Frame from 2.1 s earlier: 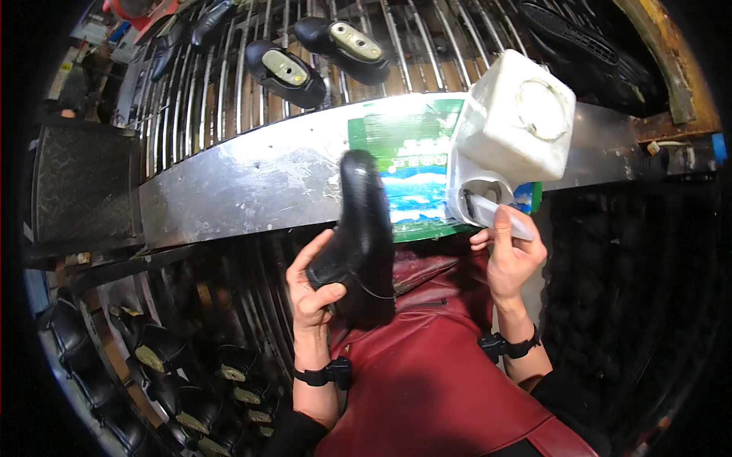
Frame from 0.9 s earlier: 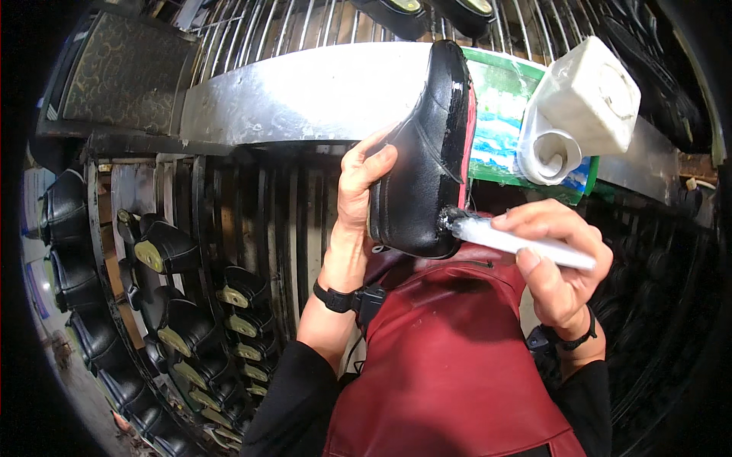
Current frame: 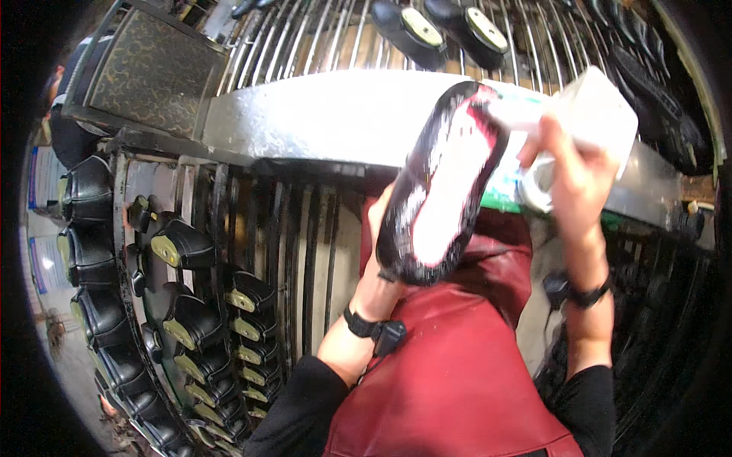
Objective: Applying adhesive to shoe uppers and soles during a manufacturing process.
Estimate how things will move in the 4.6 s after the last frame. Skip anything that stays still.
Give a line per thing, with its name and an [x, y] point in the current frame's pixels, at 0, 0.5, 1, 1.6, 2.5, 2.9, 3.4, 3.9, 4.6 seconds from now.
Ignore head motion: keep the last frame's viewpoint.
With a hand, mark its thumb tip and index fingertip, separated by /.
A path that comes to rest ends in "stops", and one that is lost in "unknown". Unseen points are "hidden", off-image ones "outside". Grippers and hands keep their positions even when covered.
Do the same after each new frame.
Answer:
white-handled glue brush: [528, 121] [544, 170] [549, 173] [569, 204] [461, 172] [464, 177] [480, 280] [479, 195] [490, 242]
black leather shoe on a last: [443, 185] [352, 46] [392, 43] stops
black leather shoe on a last: [183, 243] [183, 243] [183, 243] [224, 260] [400, 207] [403, 209] [405, 205] [412, 205] [418, 202]
left hand: [419, 197]/[427, 180] [347, 29]/[319, 27] [320, 98]/[291, 98] [228, 289]/[223, 253] [390, 212]/[393, 199] [392, 206]/[394, 189] [392, 196]/[394, 171] [399, 197]/[398, 166] [407, 190]/[398, 148]
right hand: [545, 120]/[530, 117] [565, 174]/[551, 171] [579, 175]/[564, 159] [568, 202]/[573, 195] [461, 165]/[457, 165] [464, 173]/[461, 174] [472, 293]/[468, 273] [485, 184]/[478, 188] [491, 247]/[489, 233]

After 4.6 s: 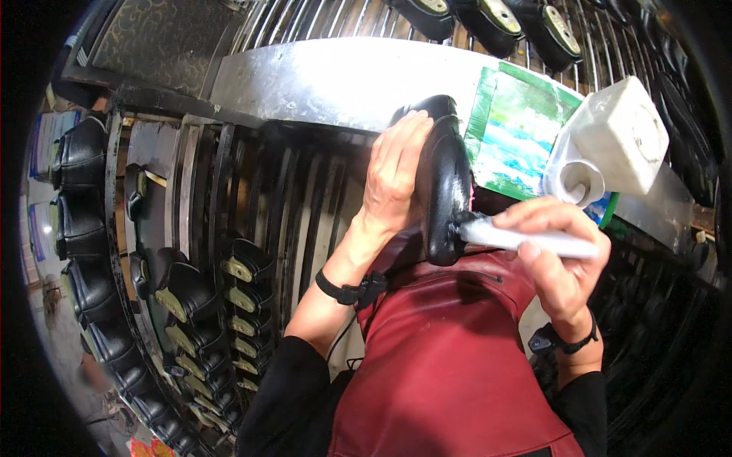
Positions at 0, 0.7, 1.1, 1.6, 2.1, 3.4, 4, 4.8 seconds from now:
white-handled glue brush: [524, 239] [535, 131] [596, 209] [589, 175] [532, 253] [622, 152] [567, 156] [587, 169]
black leather shoe on a last: [440, 181] [434, 74] [432, 137] [470, 203] [460, 196] [479, 155] [389, 31] [413, 16]
left hand: [429, 167]/[426, 119] [434, 121]/[433, 51] [402, 185]/[396, 126] [439, 234]/[446, 179] [430, 192]/[452, 166] [466, 167]/[480, 154] [371, 9]/[367, 11] [299, 216]/[278, 210]
right hand: [524, 245]/[523, 228] [535, 147]/[536, 127] [599, 209]/[599, 204] [619, 174]/[606, 169] [531, 256]/[534, 248] [613, 172]/[602, 130] [583, 157]/[572, 154] [619, 179]/[603, 170]

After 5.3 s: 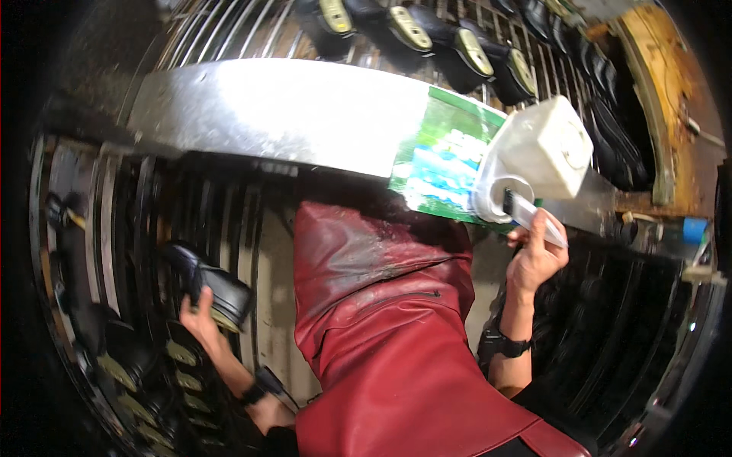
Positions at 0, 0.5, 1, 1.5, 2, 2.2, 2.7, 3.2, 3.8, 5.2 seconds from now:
white-handled glue brush: [534, 217] [514, 213] [437, 197] [443, 188] [437, 344] [477, 244] [514, 270] [493, 183] [522, 216] [531, 290]
black leather shoe on a last: [210, 286] [325, 226] [368, 209] [365, 216] [377, 221] [383, 222] [400, 191] [388, 97] [411, 219] [411, 190]
left hand: [198, 289]/[194, 286] [320, 221]/[314, 182] [351, 219]/[354, 209] [356, 216]/[360, 206] [359, 204]/[367, 188] [364, 201]/[375, 180] [363, 165]/[383, 127] [365, 148]/[372, 83] [380, 253]/[378, 202] [365, 172]/[405, 167]
right hand: [540, 212]/[537, 208] [534, 209]/[523, 210] [441, 189]/[436, 188] [445, 181]/[440, 183] [433, 349]/[434, 331] [477, 258]/[469, 253] [509, 294]/[522, 265] [499, 195]/[497, 179] [542, 211]/[527, 212] [532, 318]/[531, 288]

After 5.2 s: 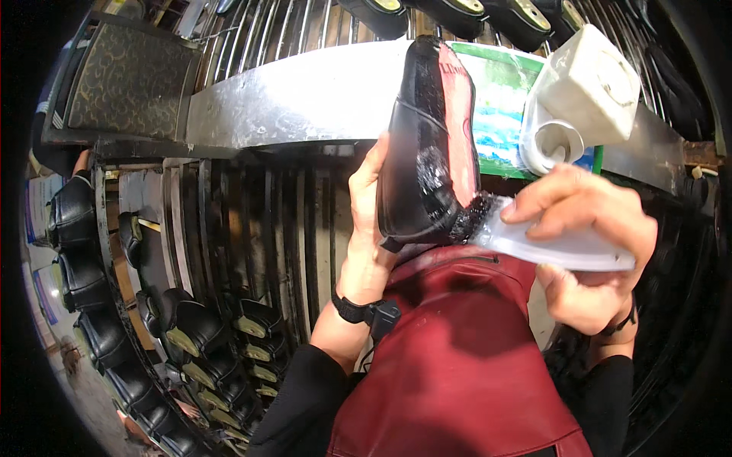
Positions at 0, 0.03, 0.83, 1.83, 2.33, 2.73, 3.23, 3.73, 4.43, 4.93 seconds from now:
white-handled glue brush: [543, 236] [545, 233] [519, 81] [478, 93] [521, 111] [554, 103] [575, 155] [565, 165] [463, 138] [472, 185]
black leather shoe on a last: [428, 146] [426, 148] [404, 164] [388, 147] [320, 12] [362, 12] stops
black leather shoe on a last: [261, 319] [261, 319] [261, 319] [261, 319] [261, 319] [261, 319] [270, 309] [346, 175] [397, 177] [399, 177]
left hand: [378, 137]/[417, 125] [382, 141]/[418, 127] [350, 168]/[385, 155] [339, 135]/[374, 127] outside/[304, 1] [311, 129]/[289, 125] [268, 299]/[262, 305] [325, 209]/[336, 169] [387, 184]/[385, 173] [390, 177]/[390, 159]
right hand: [547, 273]/[543, 235] [550, 270]/[544, 230] [522, 88]/[513, 86] [499, 90]/[485, 84] [540, 108]/[529, 113] [585, 105]/[559, 93] [589, 149]/[583, 140] [562, 162]/[564, 157] [457, 133]/[455, 134] [463, 192]/[463, 186]

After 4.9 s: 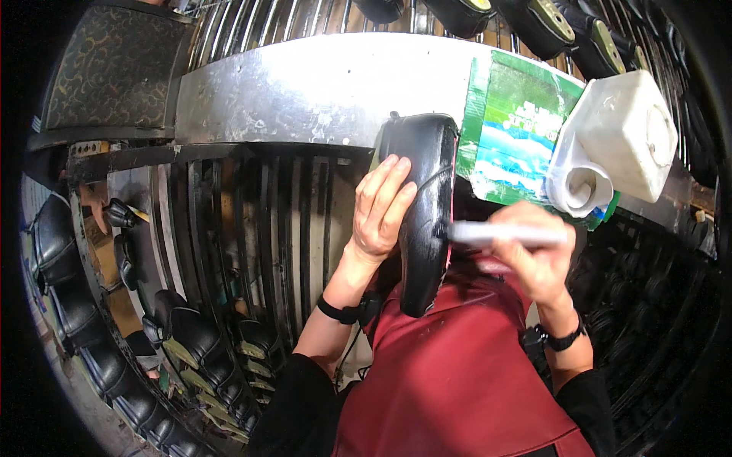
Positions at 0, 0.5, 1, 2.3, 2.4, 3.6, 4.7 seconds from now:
white-handled glue brush: [503, 234] [542, 255] [545, 323] [595, 189] [595, 189] [559, 338] [573, 153]
black leather shoe on a last: [421, 208] [434, 215] [458, 196] [472, 223] [474, 223] [451, 201] [339, 9]
left hand: [408, 199]/[411, 183] [410, 190]/[419, 160] [419, 167]/[429, 118] [437, 269]/[437, 205] [438, 272]/[440, 207] [395, 170]/[439, 170] outside
right hand: [493, 241]/[492, 232] [538, 271]/[528, 260] [533, 344]/[544, 317] [620, 190]/[605, 188] [619, 184]/[603, 183] [545, 366]/[560, 335] [583, 151]/[572, 146]

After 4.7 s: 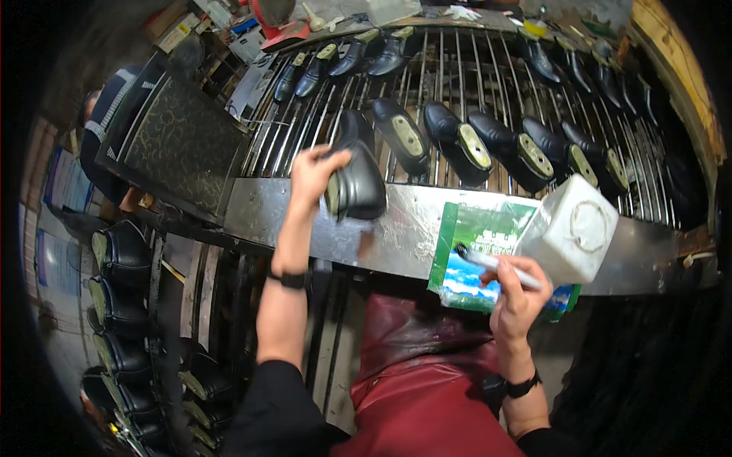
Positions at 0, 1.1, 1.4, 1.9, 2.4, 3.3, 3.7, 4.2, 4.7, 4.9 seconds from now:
white-handled glue brush: [498, 265] [510, 294] [548, 300] [526, 305] [451, 270] [419, 397] [456, 341] [458, 335] [512, 285] [548, 307]
black leather shoe on a last: [356, 171] [377, 144] stops
black leather shoe on a last: hidden [276, 410] [318, 350] [399, 316] [403, 318] [405, 309] [410, 308] [420, 283] [407, 217] [403, 273]
left hand: [347, 153]/[338, 150] [262, 404]/[262, 404] [294, 359]/[307, 343] [388, 304]/[381, 303] [393, 308]/[392, 303] [392, 298]/[395, 290] [394, 295]/[400, 278] [391, 260]/[400, 234] [399, 261]/[391, 210] [381, 317]/[383, 265]
right hand: [504, 262]/[499, 260] [521, 291]/[520, 283] [551, 296]/[554, 291] [540, 299]/[530, 300] [446, 265]/[446, 264] [418, 403]/[414, 393] [458, 342]/[455, 338] [455, 363]/[463, 334] [513, 285]/[515, 281] [550, 304]/[549, 305]

